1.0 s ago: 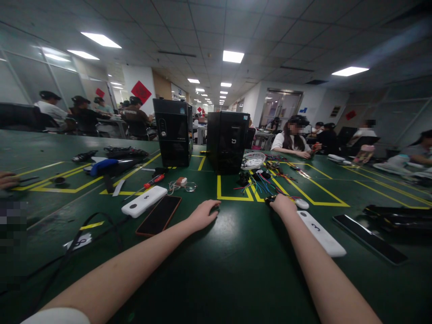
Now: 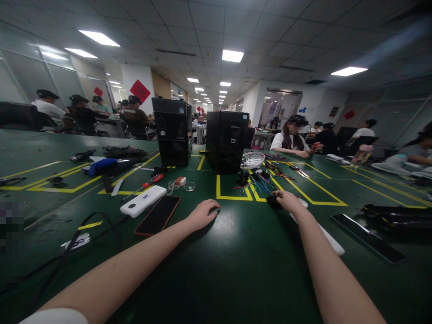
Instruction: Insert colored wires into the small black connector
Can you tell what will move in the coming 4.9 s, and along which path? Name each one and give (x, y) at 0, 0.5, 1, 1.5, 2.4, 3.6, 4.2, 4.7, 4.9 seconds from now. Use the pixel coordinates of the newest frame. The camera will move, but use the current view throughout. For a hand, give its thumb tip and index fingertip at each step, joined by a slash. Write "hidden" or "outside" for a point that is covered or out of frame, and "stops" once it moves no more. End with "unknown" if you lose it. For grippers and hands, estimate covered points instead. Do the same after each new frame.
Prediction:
bunch of colored wires: hidden hidden hidden hidden (284, 208) hidden (277, 198) (274, 198) (273, 198)
right hand: (278, 198)/(272, 194) (277, 199)/(273, 196) (277, 197)/(272, 194) (274, 200)/(271, 198) (285, 197)/(283, 195) unknown

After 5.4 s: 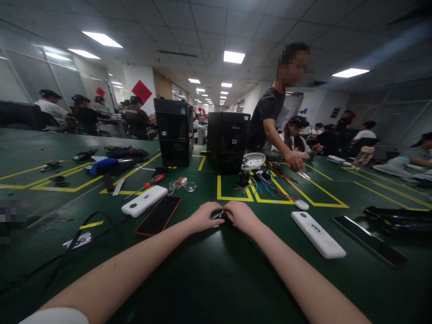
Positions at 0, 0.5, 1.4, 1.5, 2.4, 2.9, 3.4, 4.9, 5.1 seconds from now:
bunch of colored wires: (228, 217) (234, 217) (246, 213) (247, 214) (249, 214) (248, 214) (245, 209) (227, 217) (227, 217)
left hand: (224, 222)/(226, 210) (225, 223)/(225, 213) (220, 216)/(220, 209) (221, 216)/(221, 210) (222, 217)/(221, 210) (222, 217)/(221, 210) (220, 213)/(219, 206) stops
right hand: (228, 212)/(223, 211) (226, 212)/(223, 213) (219, 215)/(215, 209) (222, 213)/(218, 212) (223, 213)/(220, 212) (225, 209)/(223, 210) (223, 212)/(221, 212) (229, 208)/(226, 208) (229, 207)/(226, 208)

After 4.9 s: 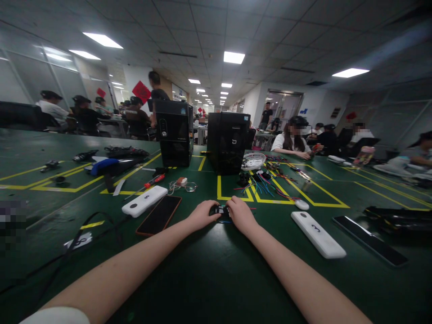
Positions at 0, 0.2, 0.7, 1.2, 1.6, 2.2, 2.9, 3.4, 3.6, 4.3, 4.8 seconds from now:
bunch of colored wires: (228, 217) (228, 217) (228, 217) (240, 211) (229, 219) (230, 220) (229, 220) (229, 221) (229, 220) (229, 221) (223, 220)
right hand: (230, 208)/(227, 208) (230, 207)/(227, 207) (230, 205)/(227, 205) (222, 218)/(221, 218) (230, 208)/(225, 205) (230, 207)/(226, 208) (231, 207)/(225, 207) (231, 207)/(226, 207) (231, 207)/(225, 206) (229, 201)/(228, 204) (226, 216)/(227, 217)

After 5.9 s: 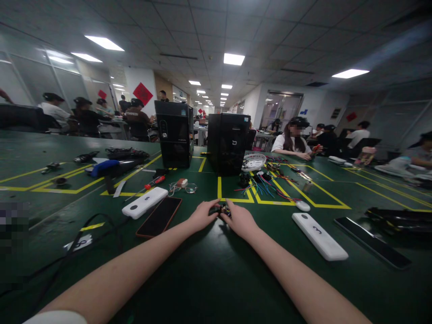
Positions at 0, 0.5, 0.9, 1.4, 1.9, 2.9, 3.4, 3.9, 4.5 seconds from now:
black connector block: (225, 211) (270, 204) (280, 207) stops
left hand: (217, 213)/(221, 200) (218, 215)/(222, 202) (218, 215)/(222, 205) (218, 215)/(223, 208) stops
right hand: (223, 214)/(225, 206) (271, 207)/(273, 206) (285, 198)/(287, 199) (283, 202)/(279, 199) (281, 201)/(278, 200) (290, 199)/(290, 201) (290, 204)/(286, 202) (288, 205)/(283, 203) (288, 196)/(289, 197)

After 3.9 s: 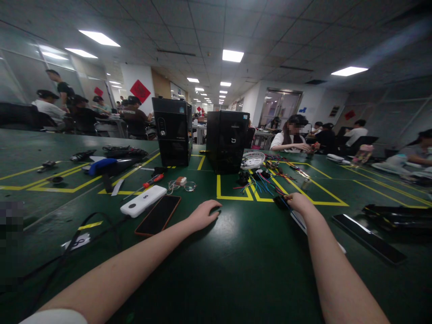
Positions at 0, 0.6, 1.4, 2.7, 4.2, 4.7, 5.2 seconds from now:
black connector block: (281, 203) (281, 203) (281, 203) hidden (224, 219) hidden hidden
bunch of colored wires: (294, 214) (295, 215) (290, 210) (245, 216) (247, 214) (249, 215) (244, 211)
left hand: (219, 213)/(223, 207) (219, 213)/(224, 207) (219, 212)/(224, 206) (214, 203)/(219, 202) (219, 203)/(223, 202) (220, 205)/(224, 201) (217, 203)/(220, 199)
right hand: (289, 202)/(284, 200) (290, 193)/(290, 194) (288, 196)/(284, 196) (219, 216)/(214, 209) (228, 213)/(224, 213) (222, 219)/(220, 216) (223, 216)/(219, 208)

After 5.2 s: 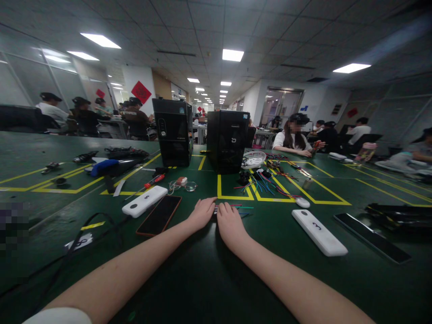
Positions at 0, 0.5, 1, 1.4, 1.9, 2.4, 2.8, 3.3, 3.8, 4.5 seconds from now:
left hand: (214, 203)/(218, 199) (214, 202)/(217, 197) (214, 203)/(218, 197) (213, 201)/(218, 198) (217, 212)/(218, 203) (219, 212)/(220, 203) (220, 213)/(221, 203) (220, 212)/(221, 203) (220, 213)/(220, 203) (217, 208)/(217, 201)

